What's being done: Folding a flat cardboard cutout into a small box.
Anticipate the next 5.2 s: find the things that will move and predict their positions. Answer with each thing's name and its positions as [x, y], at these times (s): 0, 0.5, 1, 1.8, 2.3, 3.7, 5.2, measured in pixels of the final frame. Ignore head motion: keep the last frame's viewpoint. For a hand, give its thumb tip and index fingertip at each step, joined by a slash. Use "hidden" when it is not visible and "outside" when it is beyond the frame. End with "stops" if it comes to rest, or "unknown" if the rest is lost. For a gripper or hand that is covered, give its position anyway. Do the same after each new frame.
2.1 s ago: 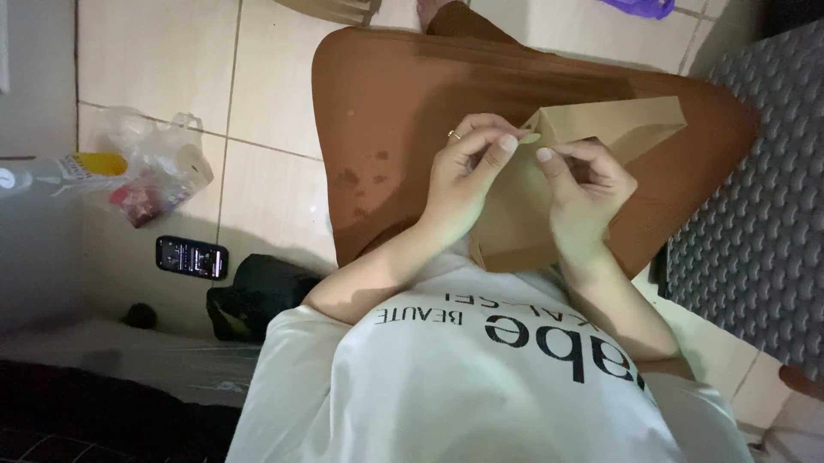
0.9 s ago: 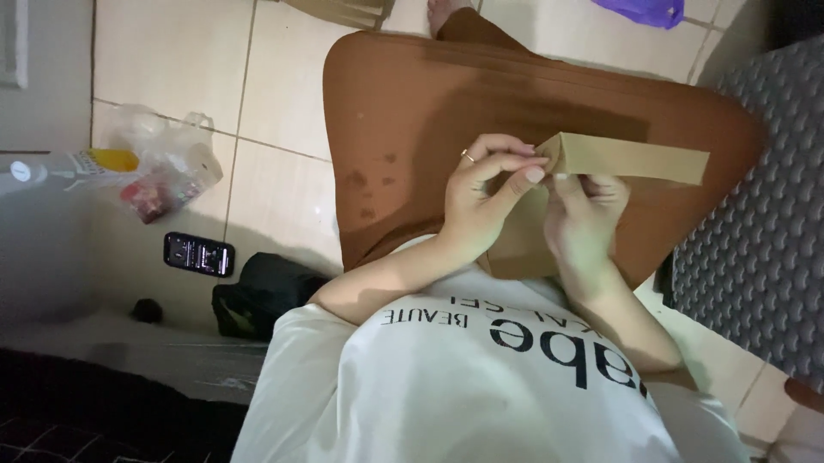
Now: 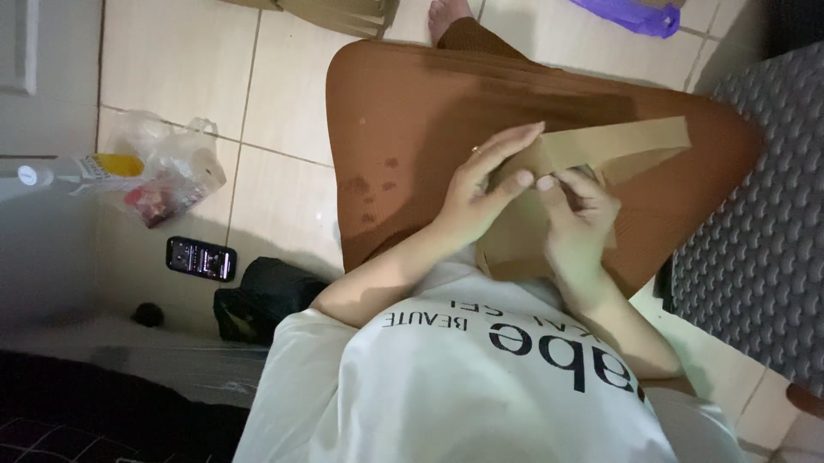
folded brown cardboard box: [560, 193] [541, 169] [566, 167] [574, 113] [560, 119] [530, 111] [562, 162]
left hand: [535, 179]/[537, 131] [466, 127]/[466, 88] [423, 101]/[447, 72] [500, 158]/[468, 89] [501, 167]/[480, 93] [502, 137]/[481, 60] [519, 167]/[479, 89]
right hand: [539, 179]/[541, 171] [634, 183]/[722, 144] [662, 171]/[660, 163] [598, 175]/[666, 145] [581, 194]/[647, 136] [536, 215]/[577, 145] [589, 191]/[673, 123]

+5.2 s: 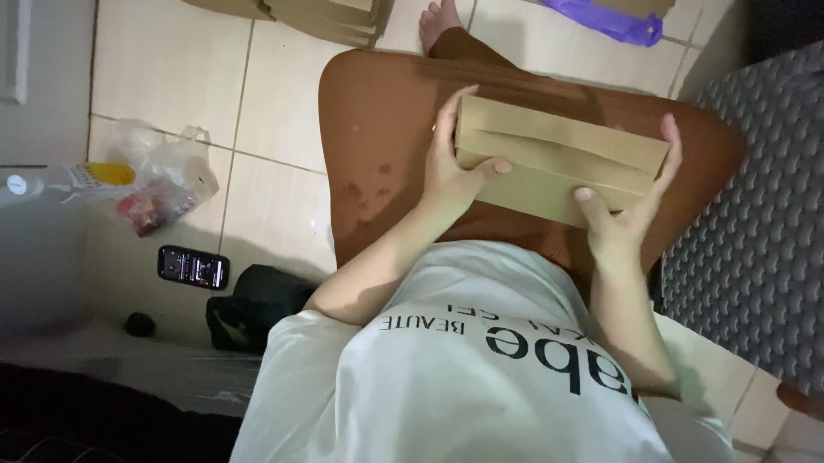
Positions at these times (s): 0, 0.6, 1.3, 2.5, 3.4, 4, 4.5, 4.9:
folded brown cardboard box: [556, 161] [524, 156] outside outside outside stops
flat brown cardboard cutout: [631, 5] [631, 5] [631, 5] [631, 5] [631, 5] [631, 5] [631, 5] outside
left hand: [513, 168]/[472, 90] [477, 167]/[439, 89] outside outside [270, 33]/[218, 3] [412, 57]/[404, 38] [412, 50]/[407, 37] [408, 47]/[405, 34]
right hand: [583, 191]/[666, 123] [564, 198]/[619, 138] [572, 118]/[621, 85] [553, 115]/[582, 69] [622, 51]/[656, 2] outside outside outside

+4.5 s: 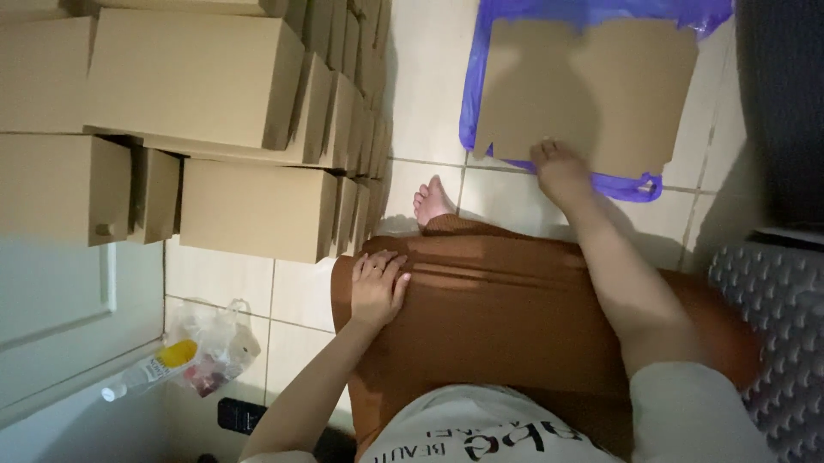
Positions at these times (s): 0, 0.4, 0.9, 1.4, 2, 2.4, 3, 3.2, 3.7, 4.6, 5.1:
flat brown cardboard cutout: [583, 94] [580, 93] [578, 90] [678, 66] [629, 208] [657, 256] [610, 235] [556, 221] [553, 240] [579, 244] [599, 260]
left hand: [410, 275]/[405, 259] [407, 272]/[403, 259] [403, 272]/[402, 259] [395, 277]/[395, 264] [432, 322]/[456, 313] [440, 368]/[466, 372] [501, 437]/[503, 395] [477, 419]/[487, 371] [494, 424]/[484, 437] [491, 390]/[496, 375] [502, 409]/[505, 377]
right hand: [543, 163]/[536, 150] [548, 166]/[537, 155] [558, 144]/[554, 152] outside [762, 360]/[784, 341] outside outside outside outside/[654, 436] [620, 435]/[656, 461] outside

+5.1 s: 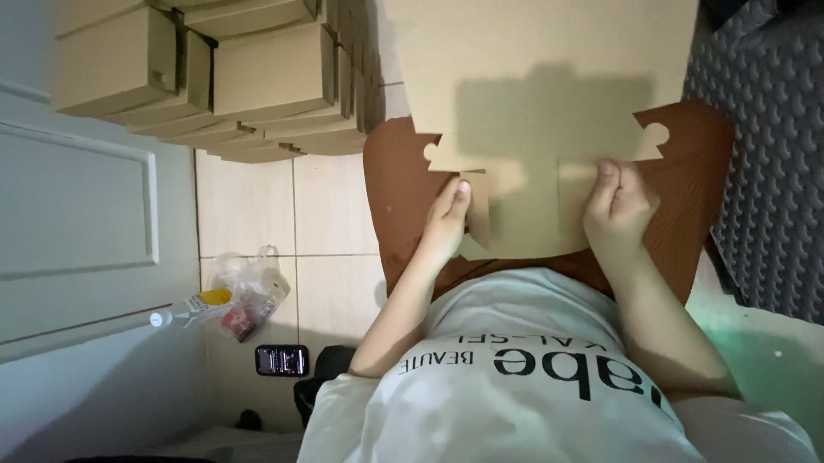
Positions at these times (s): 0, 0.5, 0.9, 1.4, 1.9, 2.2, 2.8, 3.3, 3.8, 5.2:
flat brown cardboard cutout: [543, 96] [532, 101] [524, 105] [536, 98] [588, 89] [603, 88] [584, 94] [574, 93] [517, 81] [504, 100]
left hand: [468, 184]/[471, 175] [443, 180]/[449, 191] [440, 186]/[451, 205] [456, 179]/[455, 191] [410, 179]/[424, 177] [445, 189]/[455, 187] [487, 216]/[485, 211] [465, 202]/[470, 203] [449, 196]/[455, 205] [432, 194]/[442, 202]
right hand: [611, 161]/[597, 177] [595, 171]/[583, 200] [580, 170]/[572, 182] [596, 166]/[582, 182] [649, 155]/[639, 155] [671, 141]/[662, 139] [645, 141]/[638, 141] [636, 143]/[629, 142] [585, 177]/[594, 151] [568, 189]/[573, 183]

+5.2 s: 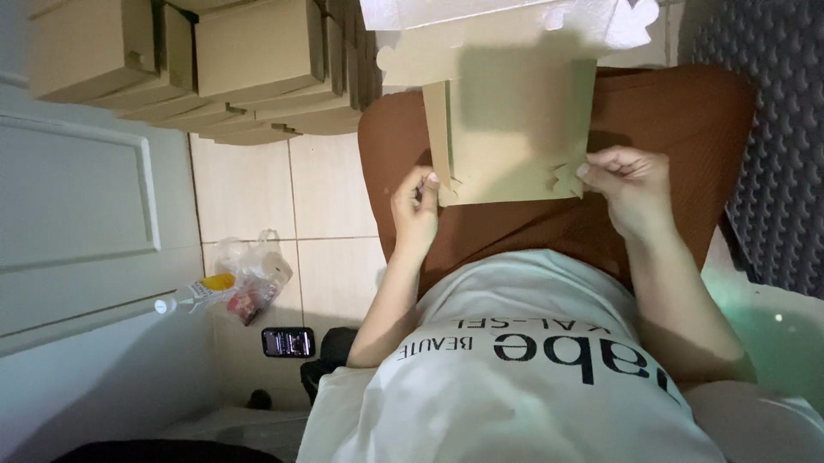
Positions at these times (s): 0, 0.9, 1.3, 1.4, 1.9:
flat brown cardboard cutout: [511, 71] [481, 74] [485, 91] [490, 87] [497, 87]
left hand: [433, 176]/[444, 184] [430, 174]/[440, 184] [444, 183]/[451, 190] stops
right hand: [580, 168]/[586, 161] [595, 153]/[591, 129] [587, 159]/[591, 135] [584, 168]/[585, 144] [566, 175]/[568, 168]

